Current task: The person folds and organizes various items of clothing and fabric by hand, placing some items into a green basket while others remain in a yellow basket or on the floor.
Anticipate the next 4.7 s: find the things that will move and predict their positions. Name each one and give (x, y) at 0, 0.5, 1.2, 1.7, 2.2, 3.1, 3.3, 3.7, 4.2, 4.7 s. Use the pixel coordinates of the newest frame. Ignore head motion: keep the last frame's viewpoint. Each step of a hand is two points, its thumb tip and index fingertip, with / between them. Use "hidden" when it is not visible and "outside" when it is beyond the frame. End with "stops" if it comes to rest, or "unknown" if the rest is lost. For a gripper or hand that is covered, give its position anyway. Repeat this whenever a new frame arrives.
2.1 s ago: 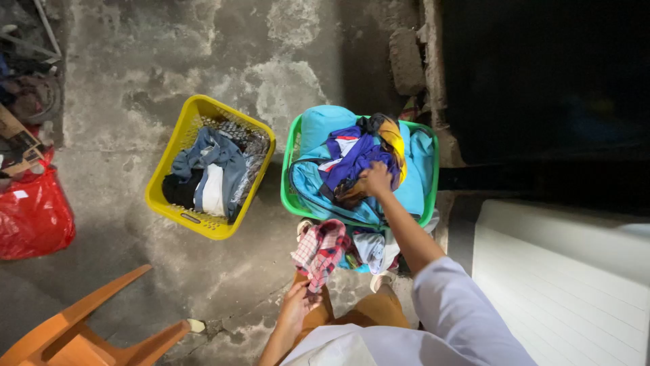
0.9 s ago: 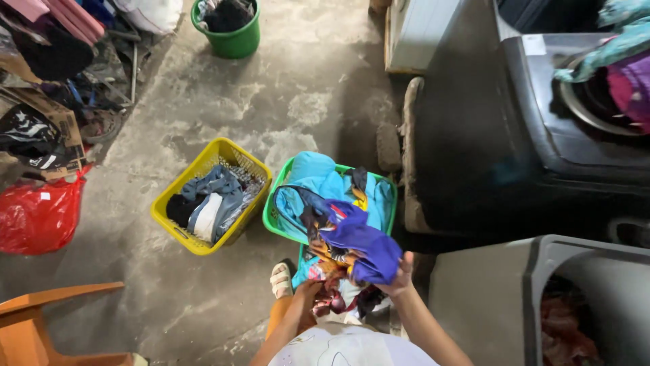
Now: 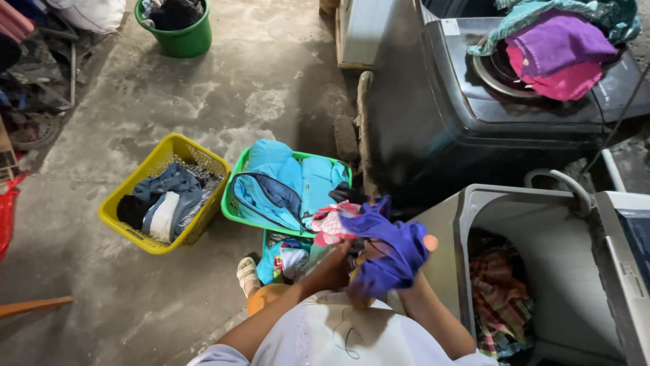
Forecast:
purple and yellow patterned jersey: (386, 250) (347, 241) (376, 247) (612, 302) (479, 268) (510, 261) (476, 252) (476, 252) (476, 252) hidden
red and pink plaid garment: (333, 223) (292, 203) (332, 224) (393, 230) (356, 254) (356, 247) (351, 248) (399, 257) (575, 292) (476, 238)
left hand: (347, 270)/(357, 242) (282, 233)/(278, 219) (337, 266)/(335, 236) (333, 243)/(339, 239) (341, 247)/(348, 245) (347, 264)/(352, 257) (359, 271)/(362, 260) (355, 268)/(363, 251) (352, 270)/(354, 262) (341, 263)/(345, 256)
right hand: (404, 232)/(380, 232) (409, 242)/(396, 246) (361, 260)/(365, 237) (599, 315)/(622, 312) (491, 298)/(510, 295) (571, 294)/(585, 297) (426, 264)/(445, 240) (420, 274)/(425, 263) (587, 300)/(609, 299) (498, 250)/(525, 243)

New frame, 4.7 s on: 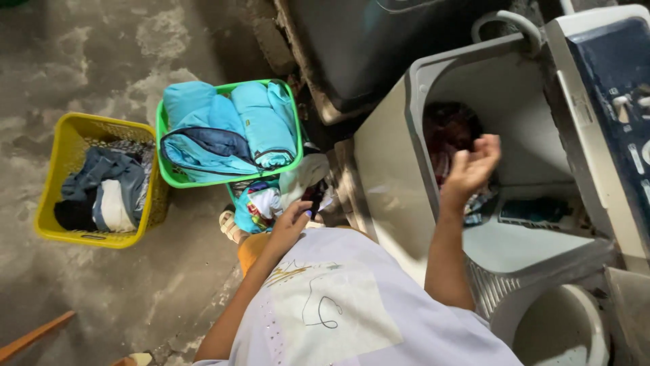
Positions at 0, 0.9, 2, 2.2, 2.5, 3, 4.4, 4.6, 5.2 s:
rolled turquoise sleeping bag in drawstring sack: (262, 124) (262, 124) (262, 124) (262, 124) (262, 124) (262, 124) (273, 126) (274, 141) (278, 179)
loose turquoise sleeping bag with navy lining: (206, 147) (206, 147) (218, 136) (218, 133) (209, 137) (224, 138) (244, 133) stops
left hand: (309, 215)/(312, 205) (264, 253)/(266, 247) (223, 267)/(230, 263) (231, 263)/(237, 260) (236, 232)/(231, 229) (246, 183)/(232, 184) (258, 220)/(262, 219) (266, 204)/(265, 196) (241, 198)/(267, 193)
right hand: (462, 152)/(488, 137) (267, 207)/(264, 188) (274, 175)/(279, 168) (275, 176)/(277, 170) (270, 195)/(274, 184) (298, 179)/(314, 156) (302, 150)/(305, 147) (300, 148)/(298, 150) (273, 228)/(286, 220)

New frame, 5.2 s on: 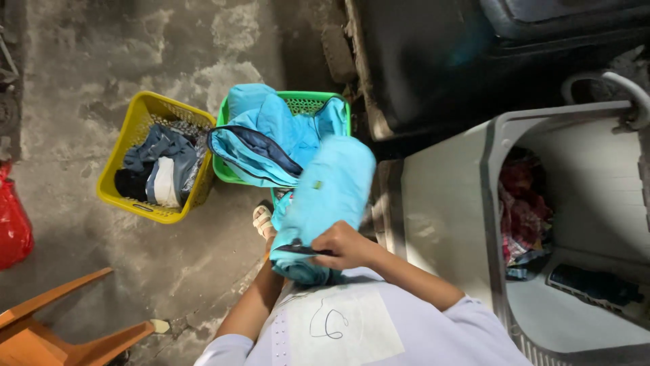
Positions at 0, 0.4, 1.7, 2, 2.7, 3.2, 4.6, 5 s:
rolled turquoise sleeping bag in drawstring sack: (323, 206) (268, 188) (268, 234) (262, 240) (256, 252) (248, 257) (280, 258) (286, 259)
left hand: (278, 213)/(303, 209) (235, 217)/(258, 198) (234, 244)/(266, 227) (231, 248)/(264, 231) (227, 255)/(260, 238) (222, 263)/(248, 243) (270, 292)/(269, 284) (285, 291)/(279, 286)
right hand: (315, 258)/(328, 251) (328, 279)/(337, 264) (277, 268)/(262, 248) (285, 315)/(263, 300) (254, 311)/(266, 302) (264, 314)/(280, 294) (292, 259)/(305, 263) (296, 261)/(307, 266)

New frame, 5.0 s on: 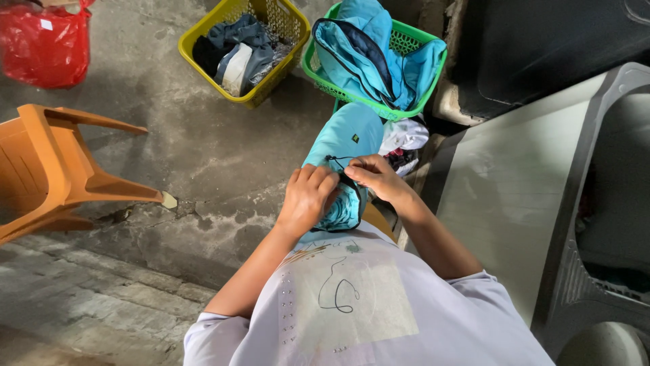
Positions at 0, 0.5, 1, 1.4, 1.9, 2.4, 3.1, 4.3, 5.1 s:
rolled turquoise sleeping bag in drawstring sack: (343, 163) (345, 165) (343, 161) (339, 162) (332, 170) (311, 176) (285, 169) (297, 136) (310, 129)
loose turquoise sleeping bag with navy lining: (368, 65) (368, 65) (368, 65) (368, 65) (368, 65) (368, 65) (368, 65) (371, 58) (517, 23)
left hand: (335, 190)/(334, 180) (337, 198)/(332, 196) (337, 204)/(331, 201) (334, 201)/(328, 201) (326, 194)/(321, 193) (295, 185)/(286, 193) (268, 184)/(262, 197) (284, 161)/(276, 166) (291, 132)/(282, 142)
right hand: (349, 171)/(357, 181) (350, 170)/(366, 181) (352, 170)/(359, 169) (360, 187)/(362, 177) (358, 198)/(363, 192) (343, 187)/(343, 176) (356, 158)/(355, 145) (382, 106)/(388, 109) (547, 122)/(561, 106)

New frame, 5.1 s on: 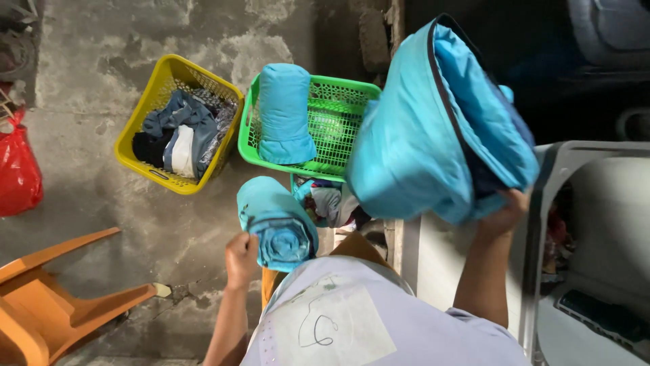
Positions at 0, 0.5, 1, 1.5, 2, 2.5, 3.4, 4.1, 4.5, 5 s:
rolled turquoise sleeping bag in drawstring sack: (275, 222) (334, 142) (339, 119) stops
loose turquoise sleeping bag with navy lining: (439, 132) (494, 220) (471, 233) (395, 196) (341, 177) (312, 206) (297, 236) (294, 240) (315, 240) (320, 255)
left hand: (256, 235)/(249, 248) (320, 133)/(315, 139) (359, 190)/(356, 197) (366, 227)/(360, 203) (252, 197)/(255, 182) (200, 217)/(196, 196) (155, 272)/(149, 246) (218, 255)/(214, 236) (313, 242)/(313, 229) (306, 262)/(310, 259)
right hand: (498, 193)/(509, 177) (564, 273)/(553, 223) (543, 301)/(542, 264) (444, 231)/(437, 204) (441, 176)/(442, 150) (442, 168)/(439, 153) (428, 156)/(439, 138) (374, 205)/(377, 180) (346, 241)/(341, 222) (340, 265)/(333, 247)

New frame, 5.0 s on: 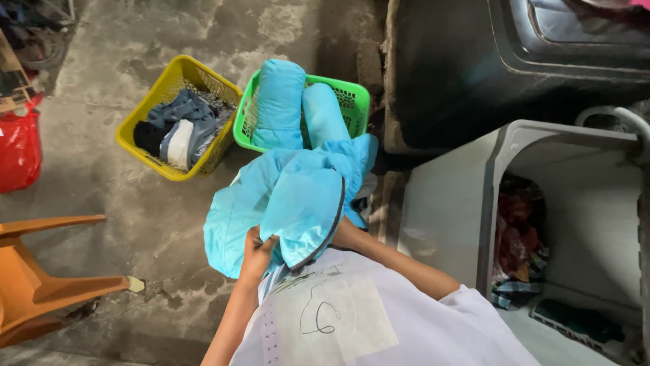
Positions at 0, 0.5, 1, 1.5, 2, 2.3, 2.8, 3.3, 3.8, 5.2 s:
loose turquoise sleeping bag with navy lining: (286, 206) (290, 210) (258, 225) (200, 275) (131, 320) (131, 330) (117, 308) (177, 270) (276, 239) (194, 207)
left hand: (278, 234)/(281, 232) (280, 241)/(283, 238) (263, 289)/(237, 260) (235, 328)/(208, 292) (123, 362)/(127, 332) (139, 342)/(149, 311) (142, 312)/(158, 287) (130, 308)/(145, 284) (280, 307)/(239, 260) (197, 246)/(191, 235)
right hand: (308, 233)/(303, 215) (312, 232)/(310, 212) (279, 266)/(273, 245) (198, 332)/(198, 340) (215, 331)/(200, 320) (226, 334)/(204, 274) (215, 333)/(193, 301) (243, 309)/(224, 283) (321, 233)/(306, 229) (280, 196)/(270, 189)

